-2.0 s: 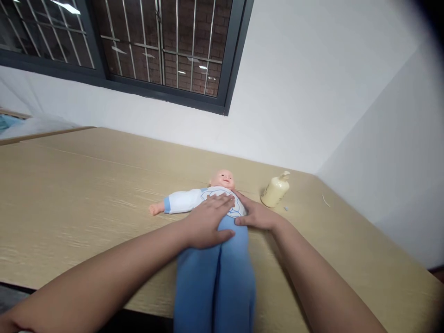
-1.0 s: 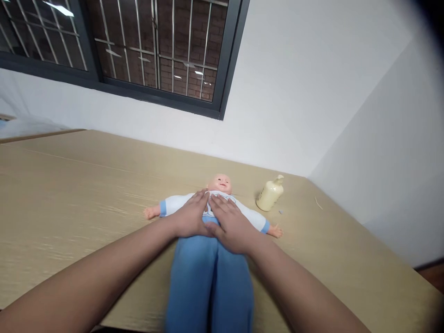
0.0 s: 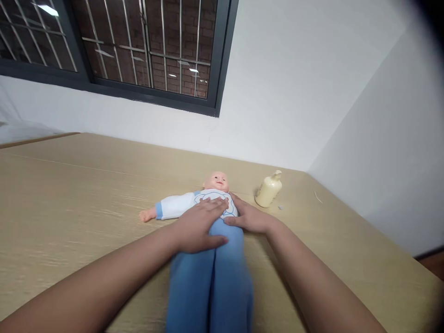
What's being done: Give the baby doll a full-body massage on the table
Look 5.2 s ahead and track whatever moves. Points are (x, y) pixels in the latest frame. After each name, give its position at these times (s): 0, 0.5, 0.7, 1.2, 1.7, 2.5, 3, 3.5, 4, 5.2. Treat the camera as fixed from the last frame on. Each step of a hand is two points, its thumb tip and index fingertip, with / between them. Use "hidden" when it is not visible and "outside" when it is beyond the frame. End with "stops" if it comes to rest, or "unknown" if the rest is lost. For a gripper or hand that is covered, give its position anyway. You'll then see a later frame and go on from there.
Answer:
left hand: (227, 241)/(229, 204) (216, 223)/(209, 191) (217, 226)/(208, 190) (217, 227)/(210, 192) (217, 227)/(208, 190) (217, 232)/(216, 195) unknown
right hand: (225, 222)/(220, 194) (235, 218)/(232, 195) (222, 211)/(224, 192) (207, 225)/(206, 197) (227, 215)/(224, 192) (227, 222)/(222, 192) (203, 226)/(206, 194) (219, 216)/(214, 200) (227, 211)/(224, 194) (259, 227)/(262, 217)

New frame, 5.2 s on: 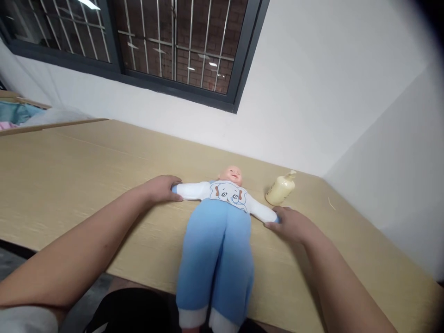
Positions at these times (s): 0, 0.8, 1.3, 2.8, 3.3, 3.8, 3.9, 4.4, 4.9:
left hand: (181, 199)/(182, 188) (178, 188)/(174, 189) (178, 187)/(174, 190) (180, 189)/(174, 191) (178, 190)/(174, 191) stops
right hand: (267, 222)/(271, 214) (277, 217)/(280, 216) (280, 210)/(282, 217) (276, 211)/(279, 216) (276, 218)/(280, 217) (279, 209)/(278, 212) (279, 209)/(276, 210) (278, 217)/(279, 215) (279, 206)/(275, 205)

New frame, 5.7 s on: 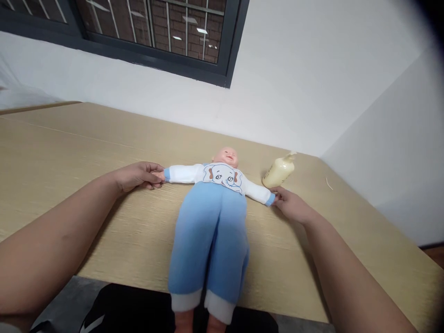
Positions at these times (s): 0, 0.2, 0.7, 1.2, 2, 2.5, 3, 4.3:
left hand: (165, 182)/(168, 178) (166, 178)/(165, 178) (164, 178)/(164, 177) (166, 181)/(166, 178) (164, 178)/(166, 169) (170, 172)/(168, 169) (199, 182)/(199, 157) (182, 162)/(181, 160)
right hand: (274, 202)/(268, 194) (274, 199)/(271, 196) (276, 191)/(271, 193) (274, 204)/(272, 197) (274, 196)/(270, 190) (275, 192)/(273, 188) (248, 195)/(261, 169) (263, 182)/(265, 174)

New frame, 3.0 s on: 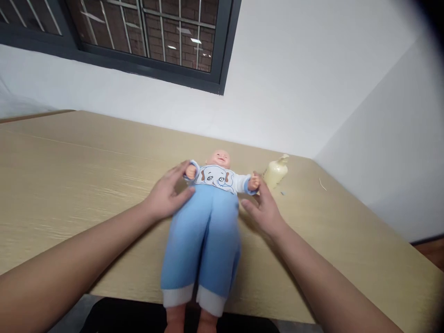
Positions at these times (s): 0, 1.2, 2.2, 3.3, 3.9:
left hand: (194, 188)/(192, 164) (176, 169)/(175, 167) (176, 168)/(177, 165) (200, 193)/(201, 173) (172, 165)/(171, 167)
right hand: (242, 199)/(254, 173) (256, 186)/(258, 177) unknown

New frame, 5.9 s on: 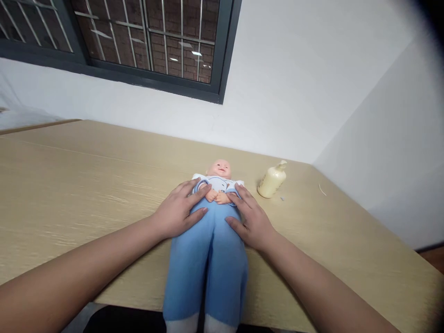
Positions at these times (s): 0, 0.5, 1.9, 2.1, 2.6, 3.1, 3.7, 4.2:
left hand: (205, 209)/(209, 187) (168, 169)/(168, 172) (171, 169)/(169, 173) (186, 185)/(181, 171) (202, 214)/(209, 189) (173, 177)/(172, 168) (167, 187)/(163, 182) (213, 190)/(203, 179)
right hand: (228, 219)/(229, 194) (268, 186)/(263, 186) (274, 186)/(269, 185) (258, 195)/(266, 182) (230, 216)/(230, 192) (260, 188)/(260, 183) (259, 190)/(257, 186) (256, 189)/(254, 185)

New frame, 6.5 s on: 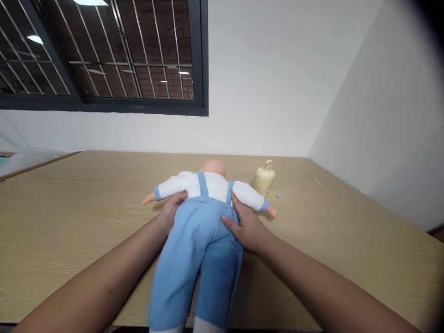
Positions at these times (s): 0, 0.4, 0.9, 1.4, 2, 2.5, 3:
left hand: (193, 194)/(198, 198) (204, 206)/(203, 210) (214, 220)/(211, 212) (210, 202)/(207, 209) (210, 201)/(209, 208) (210, 202)/(212, 199) (211, 202)/(213, 195)
right hand: (223, 218)/(233, 192) (227, 218)/(233, 195) (221, 227)/(216, 210) (218, 207)/(219, 211) (217, 199)/(219, 208) (216, 202)/(214, 197) (218, 199)/(214, 195)

